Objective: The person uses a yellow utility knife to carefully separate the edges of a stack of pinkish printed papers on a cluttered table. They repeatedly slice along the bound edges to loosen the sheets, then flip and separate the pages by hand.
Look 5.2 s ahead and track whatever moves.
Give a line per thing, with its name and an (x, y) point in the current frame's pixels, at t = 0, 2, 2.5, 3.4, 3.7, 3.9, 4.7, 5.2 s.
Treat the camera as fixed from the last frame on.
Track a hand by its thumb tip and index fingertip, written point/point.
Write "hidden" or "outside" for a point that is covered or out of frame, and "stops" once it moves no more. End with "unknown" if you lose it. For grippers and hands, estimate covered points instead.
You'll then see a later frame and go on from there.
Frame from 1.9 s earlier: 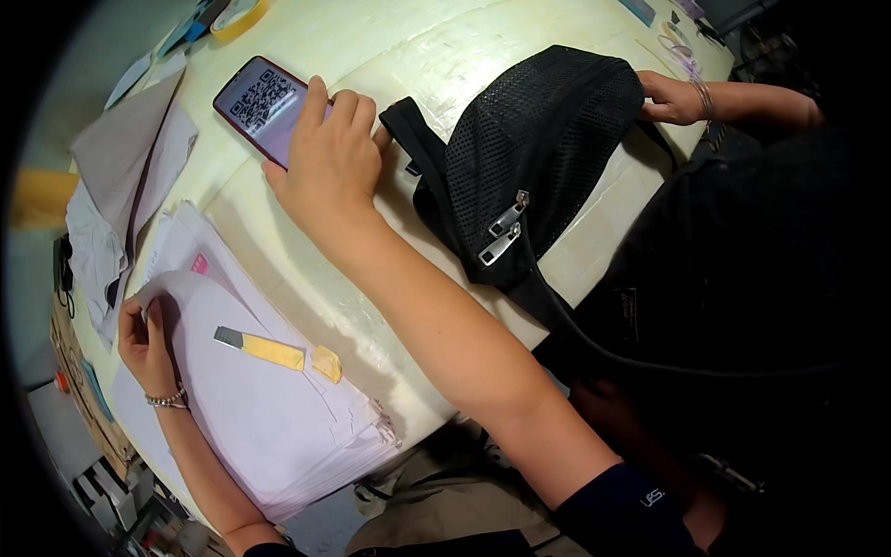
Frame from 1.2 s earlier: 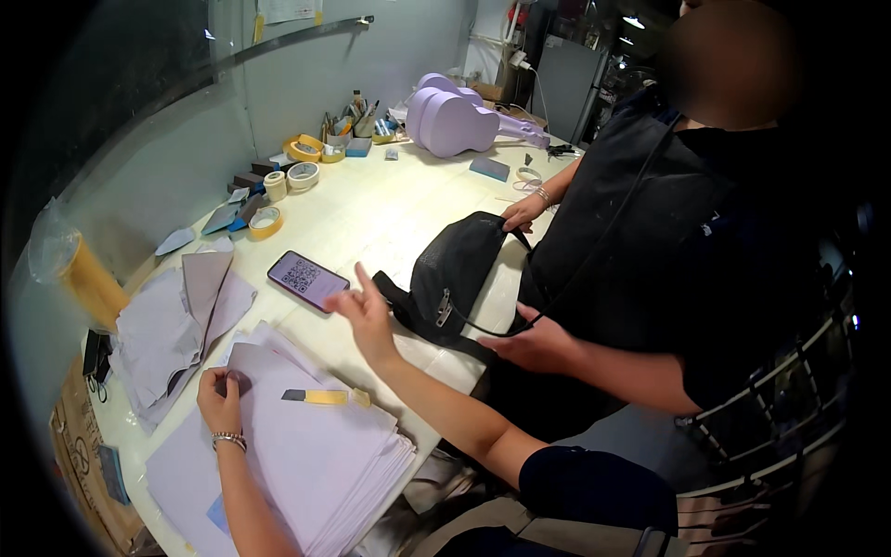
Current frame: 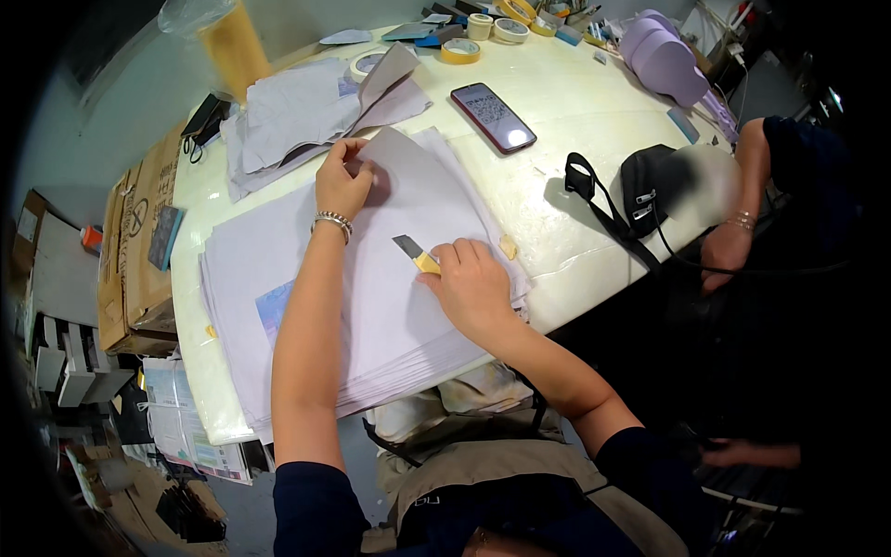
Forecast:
yellow utility knife: (419, 256) (489, 244) (484, 241) (513, 244) (512, 245) (519, 242) (553, 247) (584, 297)
stack of pinkish newspapers: (365, 285) (347, 290) (345, 280) (93, 359) (42, 368) (166, 312) (353, 287) (363, 297)
newspaper sheet with blue photo: hidden hidden hidden hidden hidden hidden (363, 284) (394, 292)
left hand: (366, 160)/(362, 143) (230, 343)/(234, 354) (246, 347)/(255, 344) unknown
right hand: (426, 277)/(436, 258) (492, 261)/(493, 240) (489, 255)/(491, 239) (514, 258)/(507, 250) (513, 259)/(506, 252) (518, 259)/(511, 250) (545, 263)/(541, 250) (587, 312)/(583, 295)

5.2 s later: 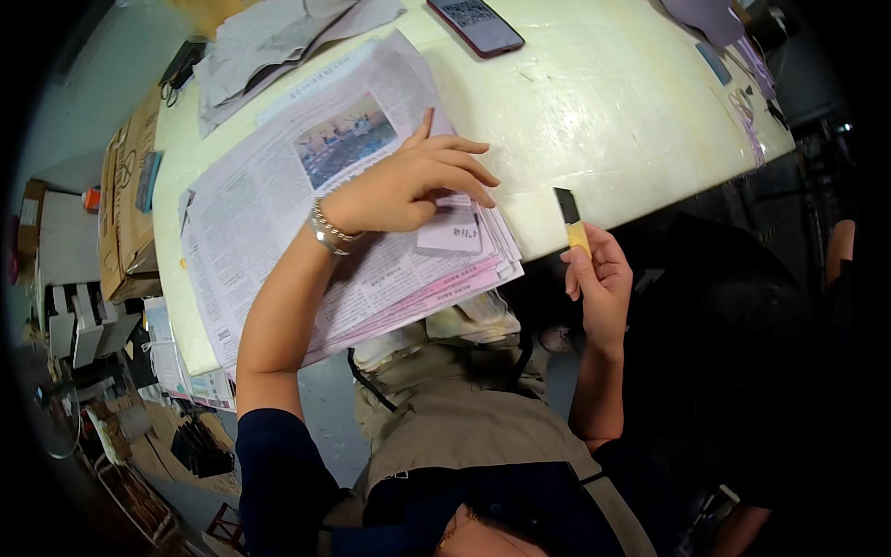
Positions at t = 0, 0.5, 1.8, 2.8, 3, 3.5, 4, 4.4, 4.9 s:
yellow utility knife: (575, 228) (563, 237) (563, 204) (530, 188) (531, 191) (537, 194) (473, 130) (453, 118) (487, 190)
newspaper sheet with blue photo: (341, 209) (350, 205) (347, 206) (354, 201) (347, 197) (333, 219) (307, 246) (300, 240) (303, 225)
left hand: (416, 201)/(481, 206) (460, 186)/(471, 185) (486, 184)/(487, 183) (491, 190)/(480, 171) (505, 233)/(484, 189) (453, 295)/(450, 284) (404, 349)/(410, 332) (376, 366)/(370, 350) (412, 188)/(432, 171)
right hand: (576, 247)/(574, 226) (568, 256)/(568, 229) (550, 242)/(545, 220) (517, 211)/(511, 213) (516, 209)/(513, 221) (528, 218)/(524, 217) (452, 153)/(461, 156) (427, 150)/(446, 152) (461, 219)/(478, 231)

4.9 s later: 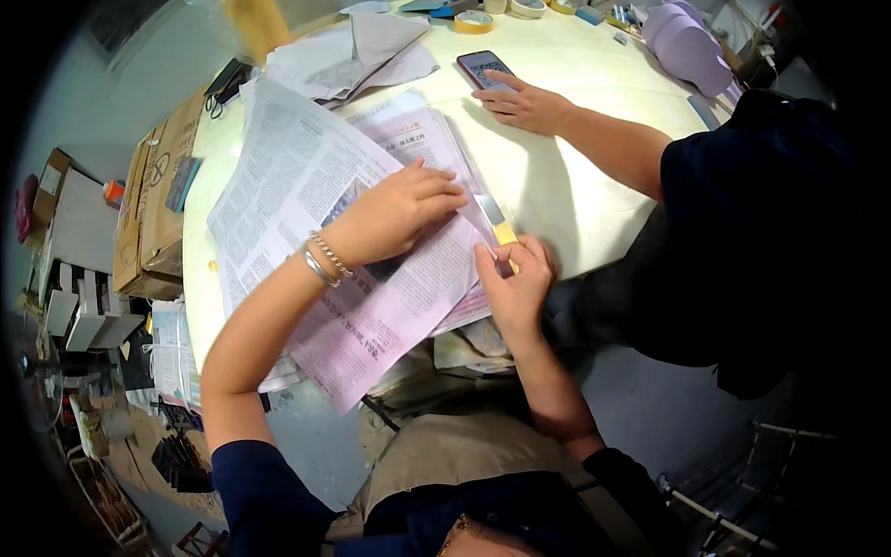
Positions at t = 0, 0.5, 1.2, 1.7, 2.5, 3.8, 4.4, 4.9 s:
yellow utility knife: (501, 228) (518, 239) (545, 239) (532, 236) (525, 241) (530, 258) (513, 280) (473, 327)
newspaper sheet with blue photo: (341, 244) (351, 251) (354, 256) (353, 254) (361, 256) (360, 263) stops
left hand: (440, 222)/(458, 208) (456, 244)/(459, 235) (471, 263)/(466, 243) (472, 264)/(475, 239) (474, 264)/(478, 241) (477, 263)/(477, 237) stops
right hand: (479, 252)/(492, 263) (497, 261)/(504, 265) (566, 234)/(556, 229) (548, 217)/(540, 223) (533, 223)/(527, 233) (542, 243)/(532, 248) (524, 264)/(514, 270) (487, 314)/(479, 315)

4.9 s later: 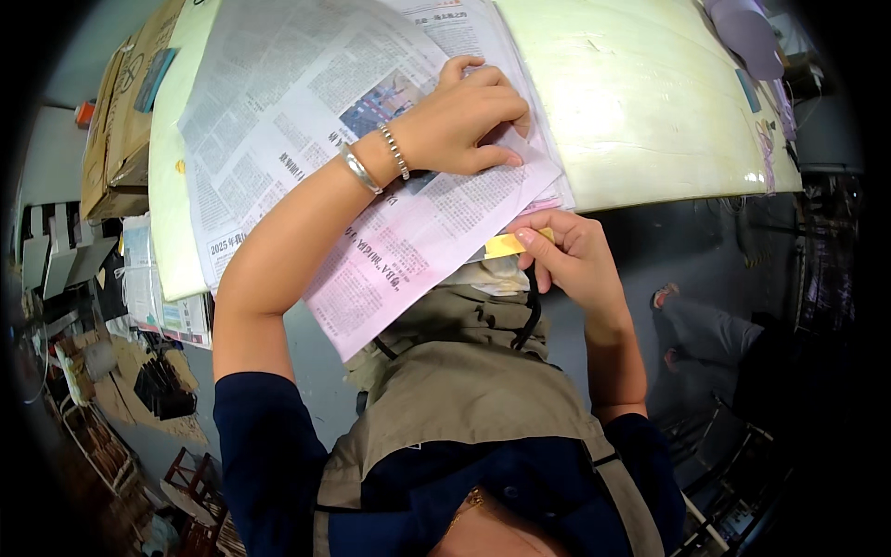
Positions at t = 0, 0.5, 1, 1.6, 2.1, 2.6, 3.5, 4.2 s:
yellow utility knife: (501, 246) (438, 297) (395, 349) (560, 260) (563, 241) (545, 168) outside hidden
newspaper sheet with blue photo: (365, 160) (357, 174) (355, 179) (364, 160) (371, 149) (331, 84) outside outside
left hand: (516, 166)/(513, 134) (523, 162)/(523, 129) (528, 149)/(518, 124) (508, 174)/(520, 132) (502, 170)/(504, 136) (493, 57)/(483, 38) unknown
right hand: (521, 233)/(508, 233) (455, 289)/(446, 286) (413, 338)/(405, 333) (531, 276)/(537, 268) (516, 249)/(534, 252) (478, 178)/(510, 179) outside outside

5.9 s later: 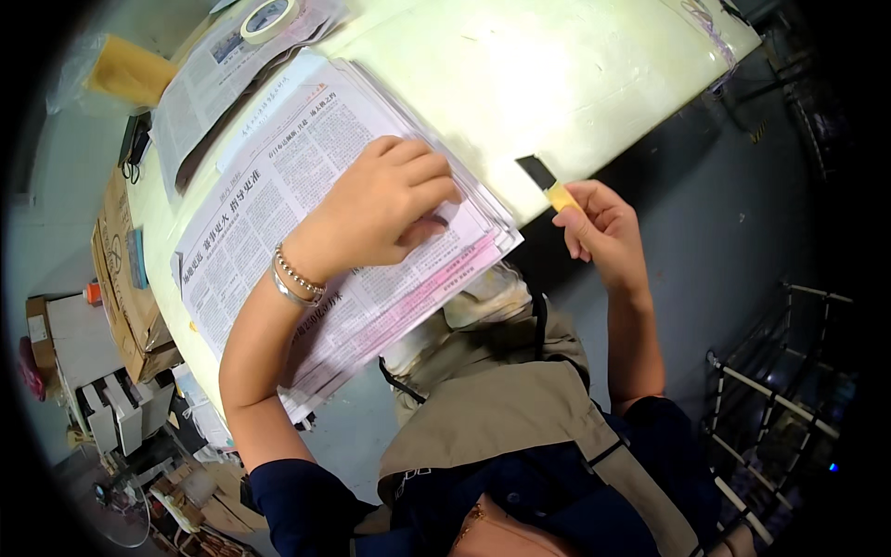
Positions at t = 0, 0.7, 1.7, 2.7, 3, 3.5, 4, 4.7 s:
yellow utility knife: (554, 192) (531, 219) (532, 228) (494, 174) (481, 173) (468, 178) (475, 178) (476, 187)
newspaper sheet with bold headline: (334, 230) (328, 227) (331, 243) (328, 233) (321, 232) (322, 234) (316, 226) (322, 231)
left hand: (437, 224)/(447, 205) (439, 235)/(440, 217) (430, 217)/(441, 212) (402, 187)/(412, 170) (404, 183)/(410, 170) (405, 177)/(409, 164) (429, 208)/(404, 179) (419, 296)/(435, 264)
right hand: (564, 208)/(556, 194) (543, 234)/(534, 217) (546, 239)/(539, 217) (488, 228)/(479, 219) (458, 240)/(468, 225) (444, 246)/(463, 239) (439, 239)/(462, 239) (461, 254)/(479, 238)

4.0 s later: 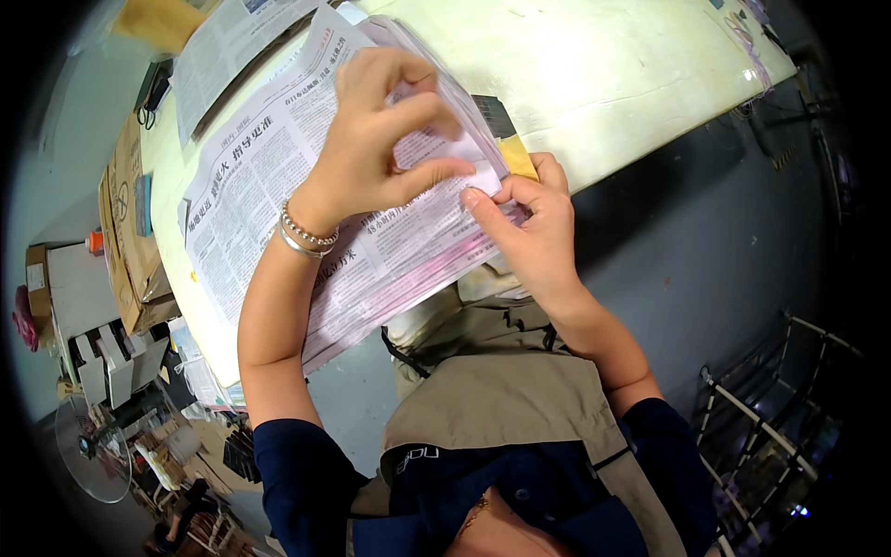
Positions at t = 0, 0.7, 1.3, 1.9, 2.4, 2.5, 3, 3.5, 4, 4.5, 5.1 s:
yellow utility knife: (510, 145) (509, 155) (439, 82) (507, 143) (524, 169) (532, 171) (568, 177) (566, 177) (567, 168) (566, 173) (560, 185)
newspaper sheet with bold headline: (334, 181) (323, 196) (302, 226) (312, 175) (320, 163) (319, 162) (333, 152) (338, 158) (346, 172) stops
left hand: (461, 167)/(439, 132) (437, 259)/(458, 227) (439, 316)/(437, 300) (422, 178)/(433, 140) (461, 169)/(483, 158) (467, 173)/(468, 165) (474, 167)/(488, 158) (468, 169)/(491, 157) (478, 169)/(471, 167) (489, 176)/(483, 162) (507, 185)/(494, 152)
right hand: (465, 202)/(489, 205) (486, 221)/(506, 208) (418, 172)/(450, 119) (469, 195)/(490, 194) (482, 217)/(497, 208) (490, 220)/(506, 213) (585, 202)/(569, 141) (578, 201)/(573, 147) (603, 166)/(588, 154) (581, 148)/(571, 156) (574, 163)/(563, 175)

